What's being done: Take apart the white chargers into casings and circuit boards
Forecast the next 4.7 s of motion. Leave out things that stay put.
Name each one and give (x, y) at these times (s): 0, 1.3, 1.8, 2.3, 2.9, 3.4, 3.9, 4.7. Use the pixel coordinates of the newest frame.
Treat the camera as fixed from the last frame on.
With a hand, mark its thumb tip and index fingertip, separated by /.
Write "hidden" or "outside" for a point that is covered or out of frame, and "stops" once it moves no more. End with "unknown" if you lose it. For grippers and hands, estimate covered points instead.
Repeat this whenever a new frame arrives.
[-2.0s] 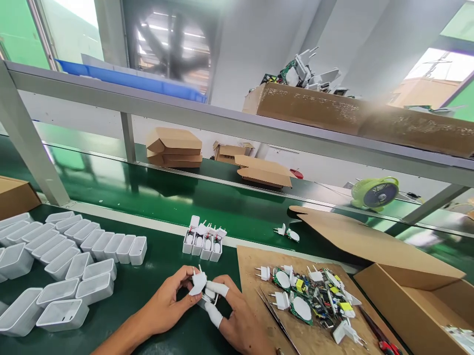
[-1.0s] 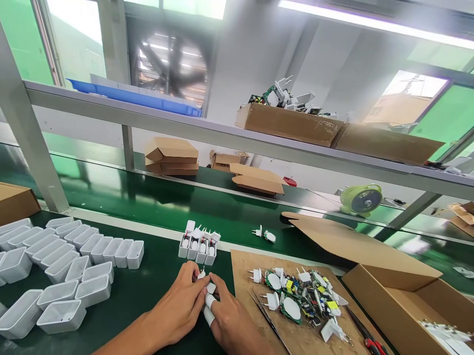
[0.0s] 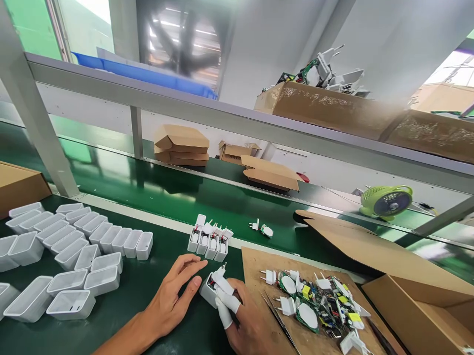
white charger with loose plug cap: (215, 286) (191, 297) (192, 236) (188, 188) (162, 184) stops
row of white chargers: (209, 241) (209, 241) (212, 239) (202, 196) (180, 187) stops
white charger casing: (144, 245) (144, 245) (144, 245) (144, 245) (149, 243) (197, 261) (197, 272) (199, 276)
circuit board with white plug: (262, 229) (262, 229) (262, 229) (262, 229) (224, 208) (241, 325) (222, 273) (237, 259)
left hand: (197, 279)/(210, 264) (196, 275)/(195, 246) (193, 236)/(192, 223) unknown
right hand: (226, 307)/(210, 291) (215, 286)/(216, 267) (219, 245)/(221, 236) (204, 203)/(206, 199) (222, 217)/(222, 216) (225, 299)/(218, 267) (231, 294)/(221, 258) (236, 291)/(230, 263)

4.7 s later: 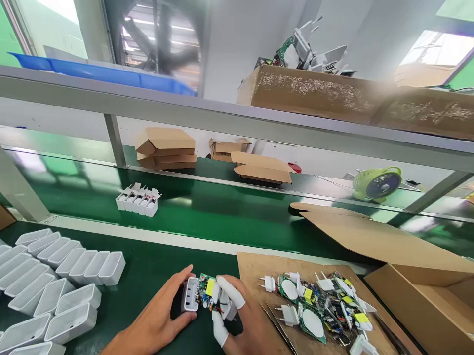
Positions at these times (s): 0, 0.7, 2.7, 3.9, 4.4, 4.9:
white charger casing: (191, 294) (191, 295) (201, 306) hidden (206, 288) (208, 294)
circuit board with white plug: (213, 293) (208, 302) (211, 316) hidden (197, 284) (198, 287)
left hand: (186, 310)/(190, 268) (185, 303)/(194, 272) (197, 320)/(203, 280) unknown
right hand: (229, 312)/(219, 280) (224, 321)/(213, 282) (215, 315)/(211, 301) unknown

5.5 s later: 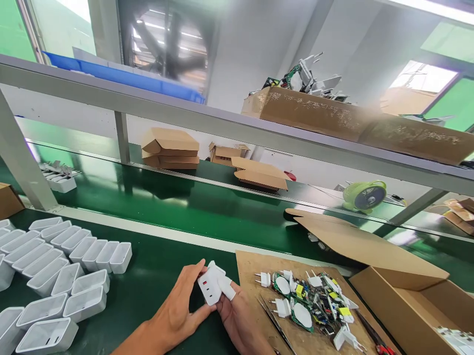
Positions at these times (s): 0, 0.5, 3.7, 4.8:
white charger casing: (211, 286) (211, 285) (228, 261) (228, 261)
circuit board with white plug: (216, 274) (222, 272) (232, 250) (232, 250)
white charger casing: (84, 303) (84, 303) (194, 283) (195, 285)
circuit board with white plug: (280, 283) (280, 283) (236, 298) (216, 293)
left hand: (208, 302)/(203, 263) (203, 298)/(205, 263) (204, 298)/(201, 281) (192, 304)/(194, 261)
right hand: (220, 278)/(206, 274) (213, 285)/(210, 273) (233, 315)/(224, 297) (225, 305)/(219, 279)

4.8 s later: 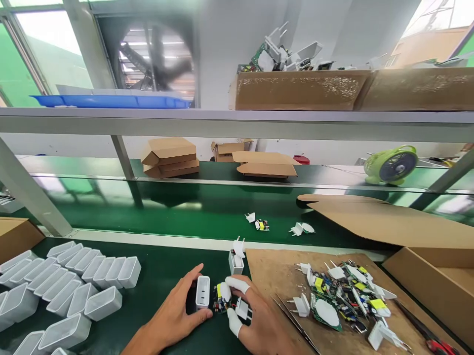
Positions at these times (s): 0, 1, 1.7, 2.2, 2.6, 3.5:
white charger casing: (202, 292) (202, 295) (202, 295) (203, 299) (211, 298) (215, 293)
circuit board with white plug: (224, 298) (217, 299) (213, 298) (213, 302) (215, 305) (219, 294)
circuit board with yellow transformer and plug: (258, 223) (258, 223) (258, 223) (258, 223) (258, 223) (205, 206)
circuit board with white pad and plug: (302, 229) (302, 229) (302, 229) (302, 229) (249, 227) hidden
left hand: (203, 312)/(201, 267) (201, 303)/(206, 272) (204, 306)/(204, 271) (205, 312)/(208, 276) (210, 317)/(209, 272) (219, 321)/(221, 275)
right hand: (235, 311)/(225, 284) (231, 316)/(218, 292) (228, 313)/(217, 289) (224, 318)/(214, 295) (257, 240)/(251, 223) (222, 218)/(225, 214)

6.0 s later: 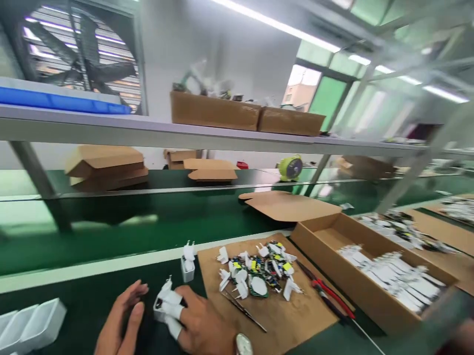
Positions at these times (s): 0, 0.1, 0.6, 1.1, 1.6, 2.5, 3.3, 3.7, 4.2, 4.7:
white charger casing: (164, 307) (165, 301) (162, 303) (160, 308) (161, 309) (157, 286) (175, 264) stops
circuit board with white plug: (168, 296) (167, 289) (164, 292) (156, 296) (156, 292) (157, 273) (176, 250) stops
white charger casing: outside outside outside outside outside outside outside outside (151, 304) (140, 303)
circuit board with white plug: hidden hidden hidden hidden hidden (238, 273) (225, 256) (238, 273) (252, 275) (157, 324)
right hand: (169, 323)/(157, 309) (175, 314)/(159, 301) (182, 316)/(162, 314) (179, 318)/(164, 299) (171, 316)/(159, 305) (191, 282)/(188, 267) (228, 259)/(223, 254) (249, 279)/(239, 276) (250, 266)/(244, 254) (169, 318)/(173, 294)

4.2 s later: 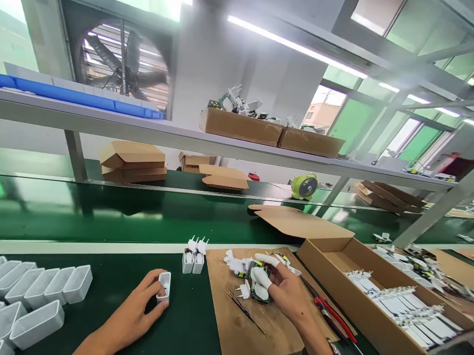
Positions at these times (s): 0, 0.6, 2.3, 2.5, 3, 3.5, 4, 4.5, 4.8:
white charger casing: (164, 286) (155, 283) (154, 262) (151, 266) (158, 279) (157, 284) (164, 296) stops
circuit board with white plug: (258, 277) (172, 300) hidden (173, 290) (183, 302) (187, 283) (180, 294) (179, 295) (179, 291)
left hand: (163, 298)/(161, 304) (153, 297)/(157, 261) (160, 279)/(155, 246) (159, 282)/(154, 251) (156, 294)/(158, 265) (156, 296)/(158, 266) (161, 306)/(164, 267) (159, 308)/(167, 270) (157, 309)/(167, 270)
right hand: (257, 269)/(251, 258) (180, 299)/(184, 281) unknown

